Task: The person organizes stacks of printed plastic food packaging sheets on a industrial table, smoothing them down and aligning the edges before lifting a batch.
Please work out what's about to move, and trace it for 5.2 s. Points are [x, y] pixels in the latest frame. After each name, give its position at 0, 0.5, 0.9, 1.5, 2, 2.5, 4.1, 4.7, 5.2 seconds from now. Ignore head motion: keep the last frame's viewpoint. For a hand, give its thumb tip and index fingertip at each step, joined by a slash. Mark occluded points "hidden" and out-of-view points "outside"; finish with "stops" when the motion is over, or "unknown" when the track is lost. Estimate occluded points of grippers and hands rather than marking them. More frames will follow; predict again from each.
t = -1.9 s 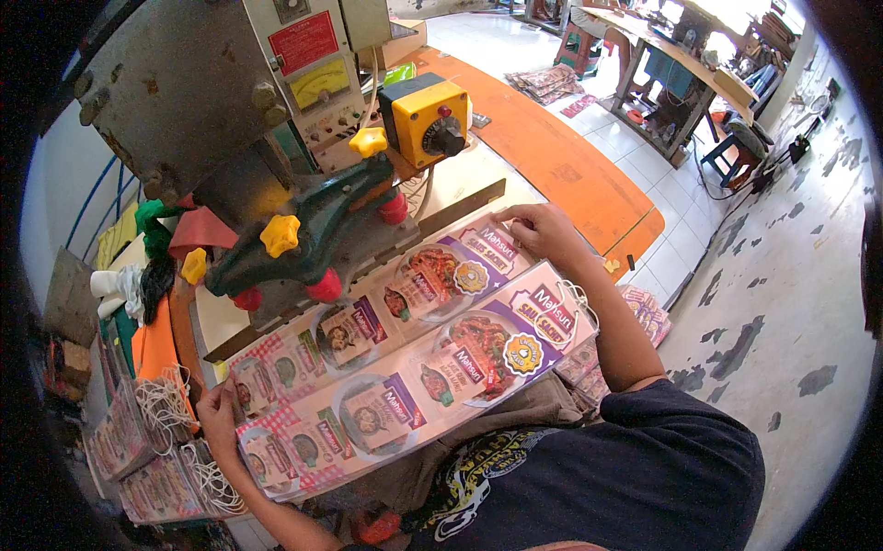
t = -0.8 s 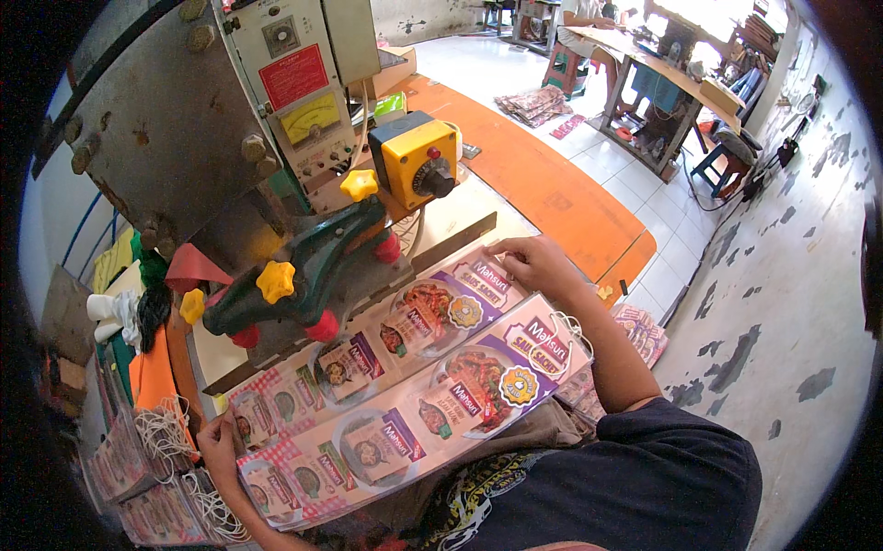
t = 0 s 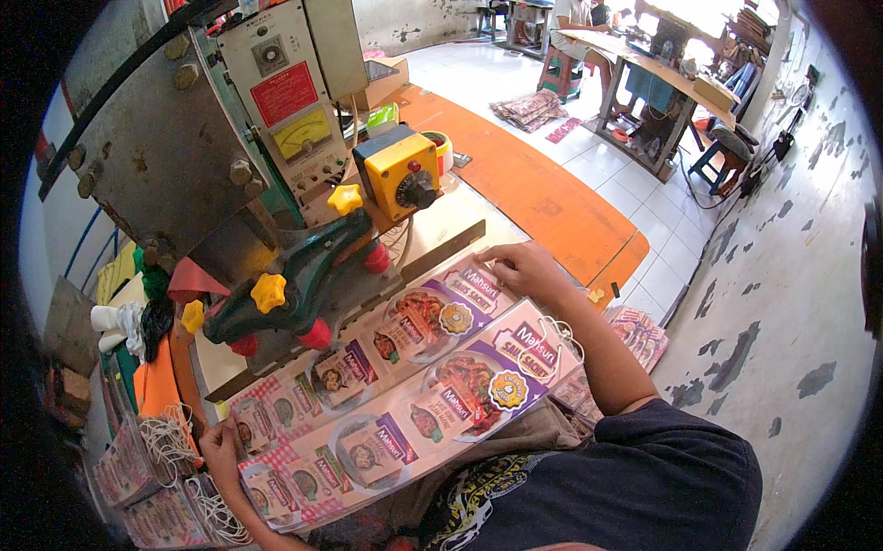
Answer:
left hand: [226, 421]/[231, 423] [224, 422]/[231, 420] [227, 424]/[230, 423] [223, 424]/[229, 427] [221, 421]/[226, 416] [218, 419]/[228, 422] [209, 435]/[217, 438] [520, 521]/[538, 484] [590, 484]/[609, 467]
right hand: [495, 268]/[482, 262] [496, 267]/[483, 260] [498, 266]/[483, 259] [501, 265]/[486, 259] [503, 261]/[486, 254] [530, 230]/[521, 228] [540, 223]/[540, 216] [520, 186]/[530, 170] [521, 188]/[532, 182]

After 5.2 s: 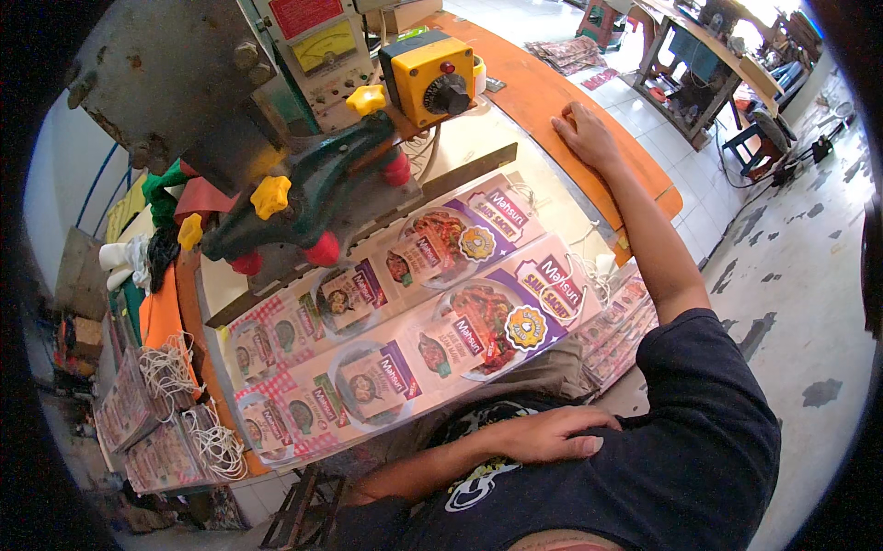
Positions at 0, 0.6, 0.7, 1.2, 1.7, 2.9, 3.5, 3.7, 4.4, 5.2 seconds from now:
left hand: [596, 447]/[615, 430] [599, 478]/[649, 415] [606, 483]/[652, 414] [649, 493]/[708, 389] outside/[719, 547] [605, 499]/[690, 400] [619, 431]/[610, 394] [617, 420]/[591, 419] [611, 446]/[571, 442] [529, 475]/[533, 448]
right hand: [556, 121]/[568, 118] [558, 121]/[568, 109] [558, 121]/[569, 106] [554, 121]/[567, 103] [555, 122]/[567, 103] [540, 99]/[555, 84] [552, 86]/[560, 89] [551, 86]/[560, 94] [550, 87]/[559, 96] [591, 71]/[592, 67]

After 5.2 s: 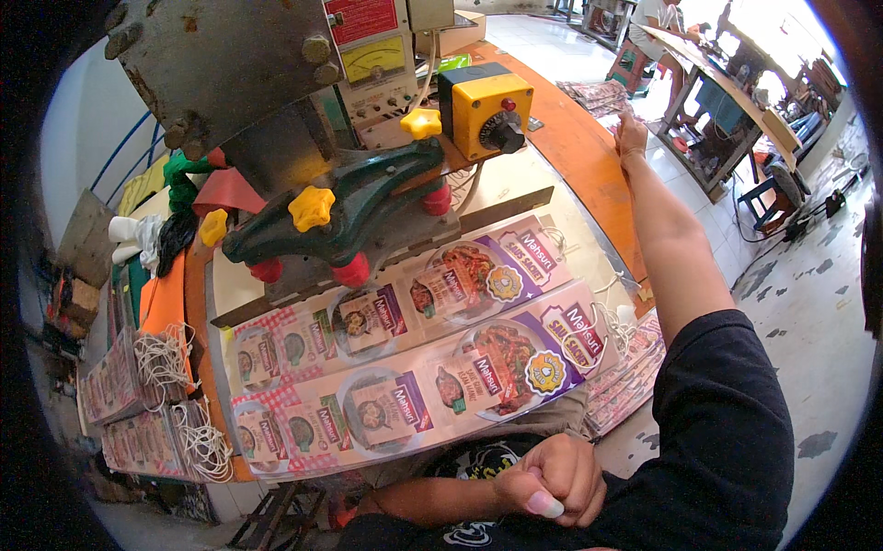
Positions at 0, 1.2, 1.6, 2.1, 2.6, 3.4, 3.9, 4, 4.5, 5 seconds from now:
left hand: [540, 518]/[541, 490] outside unknown
right hand: [623, 117]/[624, 113] [630, 109]/[636, 129] [624, 108]/[632, 125] [625, 111]/[630, 127] [628, 110]/[634, 127] [605, 113]/[616, 128] [625, 162]/[628, 184] [625, 184]/[624, 205] [586, 315]/[601, 303] [589, 309]/[595, 304]

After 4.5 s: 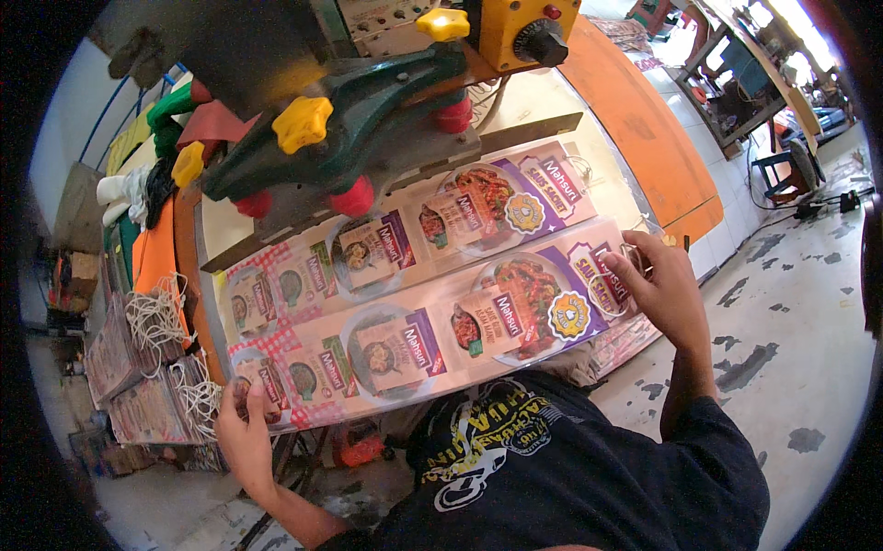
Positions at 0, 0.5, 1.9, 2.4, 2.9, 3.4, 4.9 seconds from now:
stack of printed pink packaging sheets: [447, 337] [448, 337] [397, 242] [418, 230] [416, 220] [429, 217] [317, 264]
left hand: [251, 385]/[243, 382] [253, 383]/[250, 376] [232, 337]/[220, 321] [225, 340]/[217, 328] [207, 353]/[197, 341] [199, 365]/[187, 355] [225, 351]/[211, 352]
right hand: [612, 255]/[625, 243] [613, 248]/[617, 243] [617, 173]/[605, 148] [600, 181]/[598, 169] [616, 176]/[628, 145] [619, 176]/[638, 163] [514, 219]/[494, 208]

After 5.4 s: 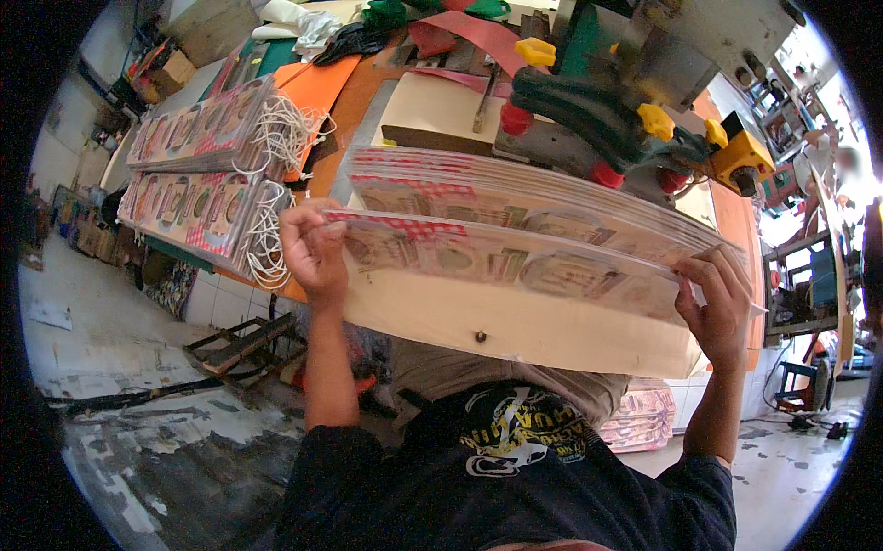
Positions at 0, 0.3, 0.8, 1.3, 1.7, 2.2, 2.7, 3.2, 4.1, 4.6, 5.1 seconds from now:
single printed packaging sheet with string loop: [538, 266] [569, 314] [608, 297] [662, 317] [684, 336] [693, 353] [687, 357] [713, 310] [587, 293] [639, 305] [641, 333]
left hand: [341, 216]/[321, 212] [371, 225]/[344, 197] [436, 269]/[448, 236] [505, 299]/[513, 260] [552, 325]/[558, 286] [588, 338]/[597, 304] [591, 339]/[600, 308] [584, 319]/[570, 278] [304, 265]/[313, 239] [263, 202]/[259, 189] [701, 279]/[699, 256]
right hand: [684, 280]/[685, 266] [711, 285]/[708, 282] [731, 275]/[725, 275] [700, 270]/[705, 242] [671, 272]/[674, 232] [653, 265]/[656, 235] [646, 260]/[660, 240] [627, 248]/[643, 240] [741, 308]/[734, 302] [732, 317]/[713, 289] [712, 334]/[695, 312]

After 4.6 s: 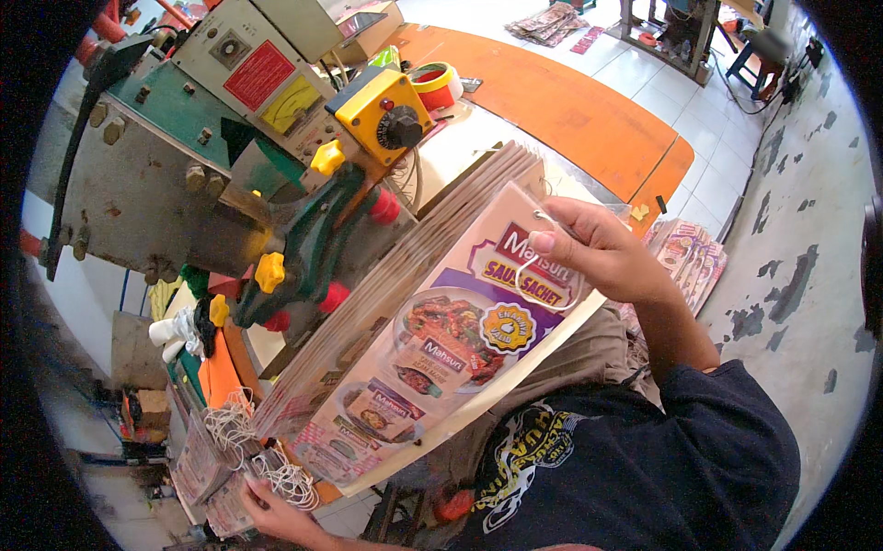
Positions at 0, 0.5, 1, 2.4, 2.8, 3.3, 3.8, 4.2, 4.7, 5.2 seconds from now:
single printed packaging sheet with string loop: [421, 369] [427, 400] [427, 411] [510, 408] [506, 427] [503, 438] [510, 456] [496, 449] [478, 453] [470, 458]
left hand: [256, 477]/[249, 471] [445, 284]/[426, 266] [454, 262]/[448, 273] [524, 411]/[495, 404] [512, 438]/[494, 430] [512, 446]/[492, 440] [513, 465]/[495, 461] [501, 461]/[477, 458] [483, 472]/[463, 474] [466, 482]/[446, 483]
right hand: [541, 240]/[509, 230] [518, 302]/[499, 288] [516, 325]/[504, 303] [540, 405]/[517, 397] [539, 427]/[512, 427] [538, 430]/[520, 430] [538, 445]/[516, 447] [532, 436]/[493, 443] [524, 437]/[482, 441] [518, 436]/[477, 436]

